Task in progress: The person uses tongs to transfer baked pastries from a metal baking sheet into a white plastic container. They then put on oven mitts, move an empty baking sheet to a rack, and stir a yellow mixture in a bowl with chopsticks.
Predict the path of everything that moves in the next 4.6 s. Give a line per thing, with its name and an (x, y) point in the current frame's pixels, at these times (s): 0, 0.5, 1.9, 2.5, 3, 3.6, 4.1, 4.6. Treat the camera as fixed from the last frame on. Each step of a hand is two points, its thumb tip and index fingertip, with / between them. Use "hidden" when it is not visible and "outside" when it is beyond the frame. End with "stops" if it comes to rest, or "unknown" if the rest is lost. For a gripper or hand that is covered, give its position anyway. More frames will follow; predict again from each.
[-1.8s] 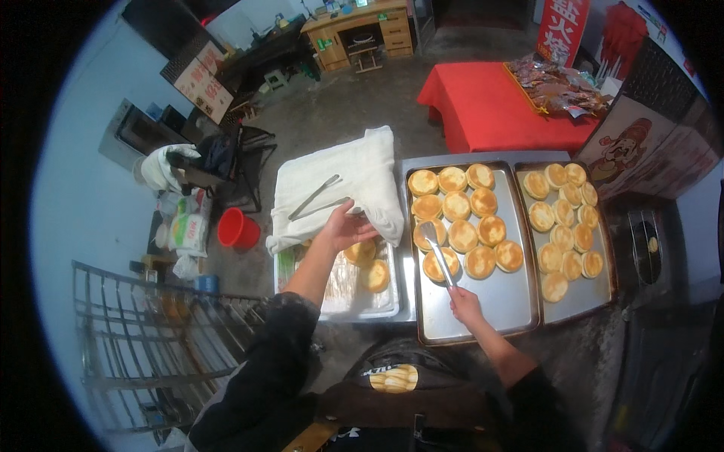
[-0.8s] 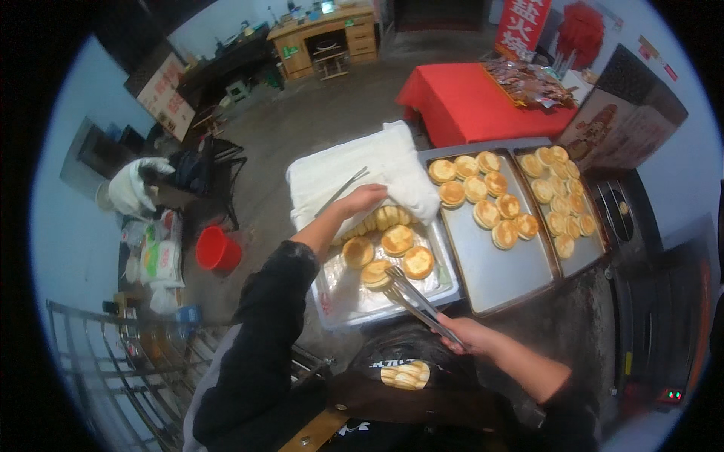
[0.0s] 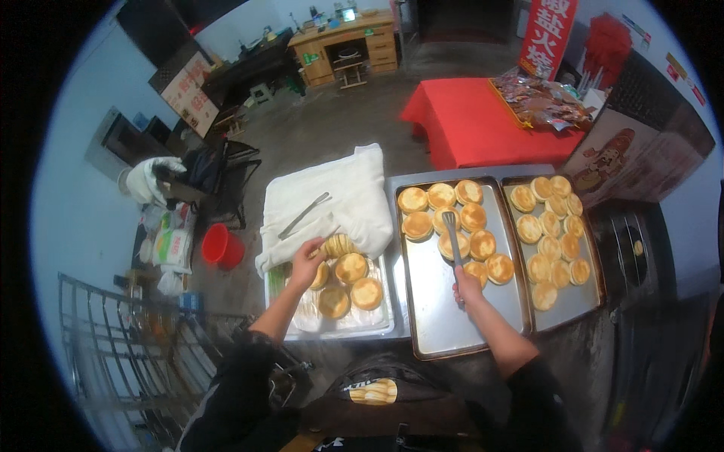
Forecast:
metal serving tongs: (455, 243) (458, 254) (330, 332) (373, 315) (438, 273) (424, 219) (423, 249) (370, 309)
round golden pastry: (446, 220) (451, 225) (292, 286) stops
round golden pastry: (454, 245) (459, 264) (308, 311) stops
round golden pastry: (413, 200) (413, 200) (413, 200) (413, 200) (413, 200) (410, 198) (387, 222) (327, 321)
round golden pastry: (417, 225) (417, 225) (417, 225) (417, 225) (417, 225) (413, 220) (408, 259) (359, 316)
left hand: (324, 253)/(322, 239) (270, 334)/(269, 329) (304, 370)/(305, 368) (325, 385)/(328, 384) (319, 396)/(322, 397) (326, 405)/(328, 405) (307, 397)/(309, 396) (295, 397)/(297, 397)
right hand: (458, 265)/(454, 279) (461, 291)/(455, 303) (345, 335)/(349, 355) (393, 314)/(404, 330) (464, 303)/(458, 315) (429, 237)/(428, 250) (446, 289)/(436, 295) (396, 295)/(402, 313)

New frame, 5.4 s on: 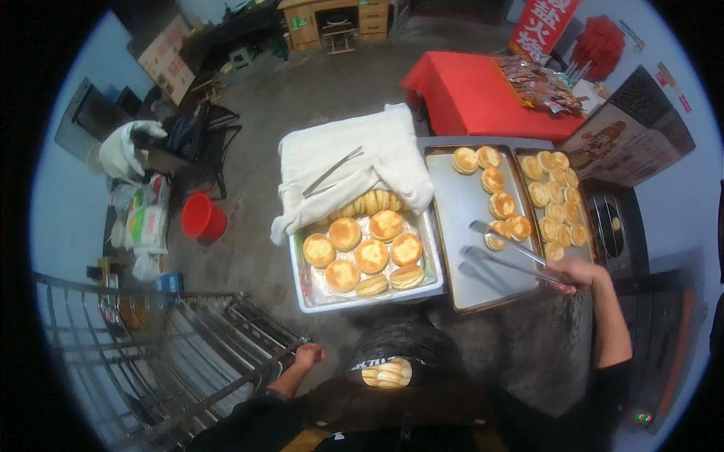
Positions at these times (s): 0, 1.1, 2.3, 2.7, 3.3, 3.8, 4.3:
metal serving tongs: (511, 254) (501, 247) (442, 371) (463, 386) (499, 252) (470, 353) (495, 341)
round golden pastry: (465, 160) (486, 221) (412, 346) (376, 332) stops
round golden pastry: (498, 235) (498, 235) (498, 235) (498, 235) (499, 230) (463, 347) (428, 349)
left hand: (320, 346)/(321, 346) (396, 292)/(399, 292) (431, 402)/(430, 400) (434, 414)/(435, 411) (429, 398)/(430, 396) (429, 400)/(428, 397) (415, 403)/(414, 401)
right hand: (548, 260)/(543, 282) (520, 276)/(516, 287) (459, 375)/(462, 382) (487, 384)/(488, 389) (503, 272)/(500, 283) (491, 360)/(492, 367) (516, 352)/(515, 362)

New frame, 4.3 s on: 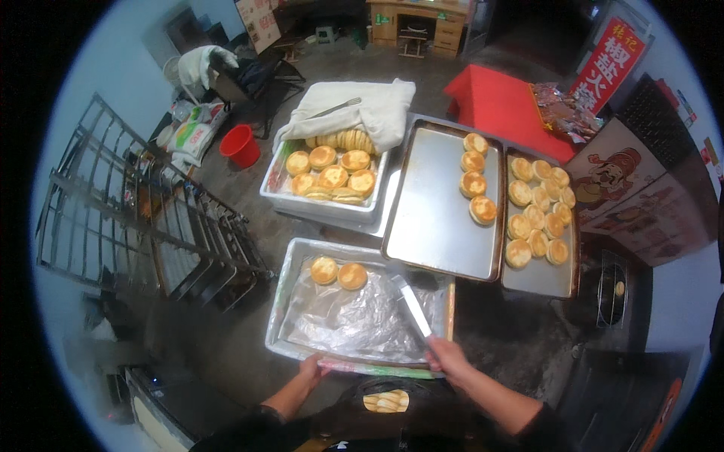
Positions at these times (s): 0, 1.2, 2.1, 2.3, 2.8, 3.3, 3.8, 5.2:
metal serving tongs: (414, 308) (387, 306) (461, 177) (470, 177) (450, 208) (408, 314) (433, 282) (434, 254)
white lined plastic container: (361, 307) (352, 310) (355, 310) (356, 311) (349, 312) (344, 318) (350, 317) (352, 316)
round golden pastry: (483, 210) (367, 291) (376, 281) stops
round golden pastry: (473, 184) (473, 184) (460, 174) (469, 178) (451, 205) (410, 310) (455, 296) (455, 296)
round golden pastry: (472, 162) (472, 162) (472, 162) (472, 162) (472, 162) (472, 162) (472, 162) (436, 253)
round golden pastry: (475, 144) (475, 144) (475, 144) (475, 144) (475, 144) (475, 144) (475, 144) (408, 222)
left hand: (320, 354)/(323, 354) (311, 360)/(314, 361) (323, 367)/(326, 367) (326, 369)/(330, 370) (320, 366)/(323, 367) (316, 375)/(318, 375) (318, 372)/(319, 371) (327, 369)/(330, 369)
right hand: (432, 334)/(428, 348) (398, 327)/(399, 340) (455, 188)/(444, 199) (460, 189)/(451, 200) (454, 236)/(448, 247) (418, 336)/(416, 349) (462, 316)/(457, 329) (460, 292)/(453, 304)

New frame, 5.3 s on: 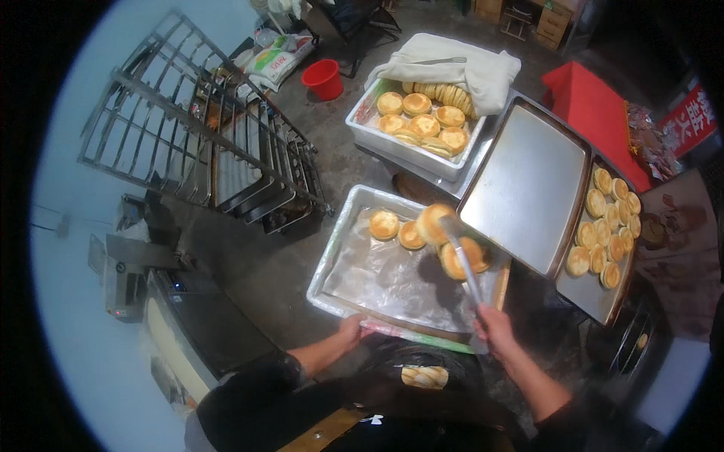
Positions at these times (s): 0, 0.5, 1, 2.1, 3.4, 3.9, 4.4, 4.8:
metal serving tongs: (465, 267) (408, 326) (575, 320) (575, 261) (528, 343) (589, 291) (591, 244) (592, 258)
white lined plastic container: (407, 269) (429, 294) (441, 308) (455, 305) (459, 307) (456, 312) (460, 308) (454, 305)
round golden pastry: (462, 258) (418, 294) stops
round golden pastry: (437, 224) (391, 285) stops
round golden pastry: (578, 261) (578, 261) (578, 261) (583, 266) (543, 313) stops
round golden pastry: (586, 234) (586, 234) (586, 234) (588, 235) (481, 299) stops
round golden pastry: (597, 259) (597, 259) (597, 259) (597, 259) (597, 259) (597, 259) (593, 245) (592, 257)
round golden pastry: (601, 231) (601, 231) (601, 231) (601, 231) (601, 231) (601, 231) (591, 217) (591, 216)
left hand: (365, 314)/(368, 315) (384, 341)/(389, 342) (393, 353)/(396, 355) (408, 350)/(409, 349) (413, 357)/(413, 356) (412, 362)/(415, 362) (416, 361)/(418, 360) (411, 355)/(413, 356)
right hand: (484, 302)/(475, 312) (424, 329)/(433, 347) (577, 343)/(564, 349) (562, 286)/(550, 296) (548, 348)/(555, 362) (586, 317)/(578, 326) (586, 268)/(579, 278) (584, 290)/(575, 300)

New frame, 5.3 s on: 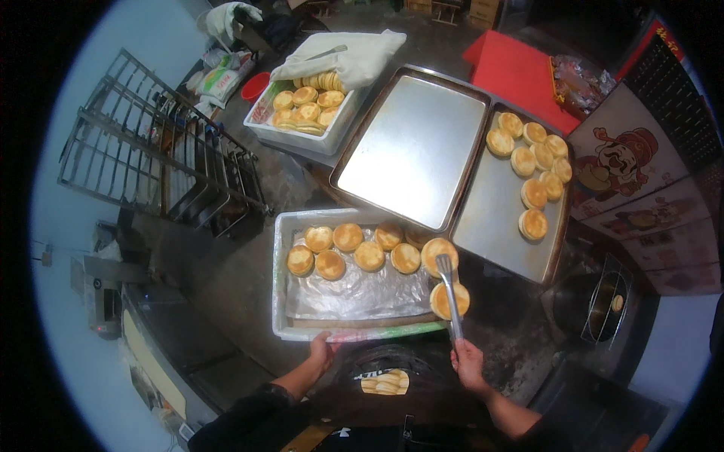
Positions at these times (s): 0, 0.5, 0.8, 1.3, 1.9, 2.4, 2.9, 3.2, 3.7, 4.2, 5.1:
metal serving tongs: (450, 296) (429, 312) (421, 293) (426, 281) (535, 262) (528, 212) (467, 267) (368, 335) (418, 345) (529, 216) (510, 165)
white lined plastic container: (362, 275) (363, 278) (363, 277) (361, 284) (365, 291) (379, 293) (378, 292) (378, 303) (376, 303) (382, 302) (384, 303)
round golden pastry: (405, 258) (405, 258) (405, 258) (400, 257) (417, 276) stops
round golden pastry: (449, 299) (429, 290) (449, 306) stops
round golden pastry: (439, 257) (447, 281) stops
round golden pastry: (533, 224) (533, 224) (533, 224) (533, 224) (533, 224) (530, 209) (463, 278) (361, 346) (371, 322) stops
round golden pastry: (534, 194) (534, 194) (534, 194) (534, 194) (534, 194) (527, 180) (432, 249) (325, 343) (323, 331) stops
left hand: (328, 332)/(333, 331) (332, 336)/(335, 334) (333, 334)/(337, 333) (335, 343)/(338, 344) (338, 344)/(343, 345) (356, 357)/(362, 355) (360, 353)/(365, 352) (361, 360)/(366, 357) (358, 359)/(362, 354) (353, 361)/(358, 358) (364, 370)/(371, 369)
right hand: (459, 338)/(453, 349) (435, 328)/(429, 340) (438, 319)/(433, 334) (444, 299)/(451, 315) (535, 288)/(525, 295) (530, 238)/(523, 251) (497, 302)/(500, 316) (405, 344)/(417, 353) (451, 345)/(461, 356) (539, 231)/(535, 246) (526, 183)/(523, 194)

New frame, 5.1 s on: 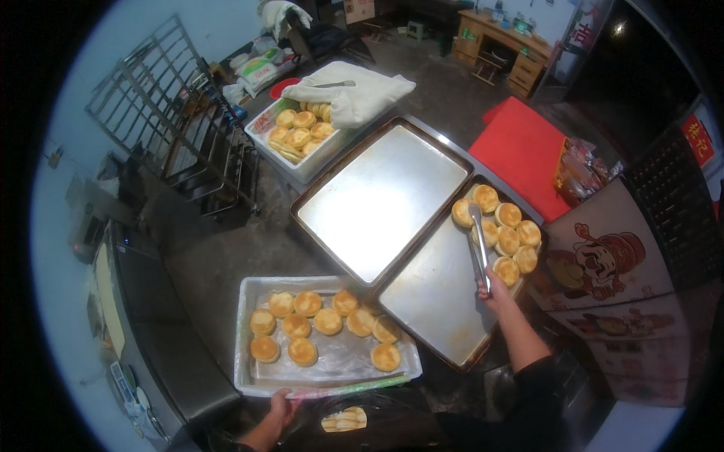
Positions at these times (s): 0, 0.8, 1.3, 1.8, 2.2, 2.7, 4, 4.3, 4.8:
metal serving tongs: (478, 243) (466, 265) (317, 365) (328, 374) (354, 379) (371, 383) (398, 338) (352, 383) (448, 349)
white lined plastic container: (324, 337) (323, 334) (317, 327) (317, 323) (320, 319) (323, 325) (315, 331) stops
round golden pastry: (465, 212) (443, 230) (286, 353) (288, 347) stops
round golden pastry: (484, 232) (473, 252) (318, 348) (316, 358) (331, 359) (349, 339) stops
round golden pastry: (485, 198) (485, 198) (485, 198) (485, 198) (485, 198) (485, 198) (371, 313) (327, 371) (335, 361)
left hand: (288, 389)/(295, 390) (288, 385)/(296, 386) (291, 376)/(297, 374) (293, 371)/(297, 367) (292, 366)/(296, 362) (285, 368)/(291, 366) (286, 386)/(294, 385) (283, 382)/(289, 379) (281, 380)/(287, 376)
right hand: (489, 264)/(483, 274) (484, 302)/(482, 314) (353, 384)/(363, 394) (353, 388)/(361, 399) (382, 399)/(388, 402) (400, 399)/(404, 410) (437, 357)/(436, 369) (377, 386)/(384, 396) (478, 374)/(476, 386)

